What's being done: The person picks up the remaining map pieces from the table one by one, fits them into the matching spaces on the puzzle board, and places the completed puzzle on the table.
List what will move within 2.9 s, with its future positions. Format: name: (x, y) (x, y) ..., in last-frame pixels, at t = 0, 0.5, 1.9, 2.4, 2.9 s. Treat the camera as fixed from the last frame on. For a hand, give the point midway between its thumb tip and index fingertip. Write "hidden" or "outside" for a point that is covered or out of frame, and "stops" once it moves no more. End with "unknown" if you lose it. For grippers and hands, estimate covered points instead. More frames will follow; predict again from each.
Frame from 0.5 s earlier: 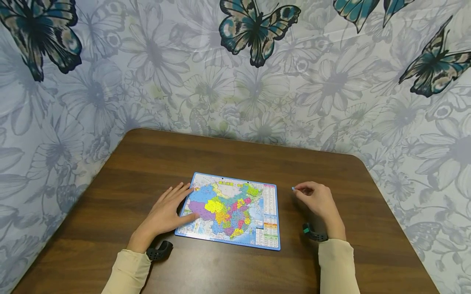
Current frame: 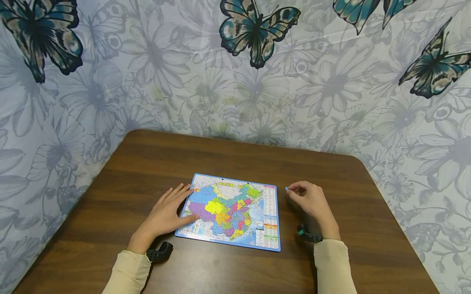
small light-blue map puzzle piece: (286, 189) (276, 188) (250, 196) stops
right hand: (290, 193) (277, 192) (251, 199) stops

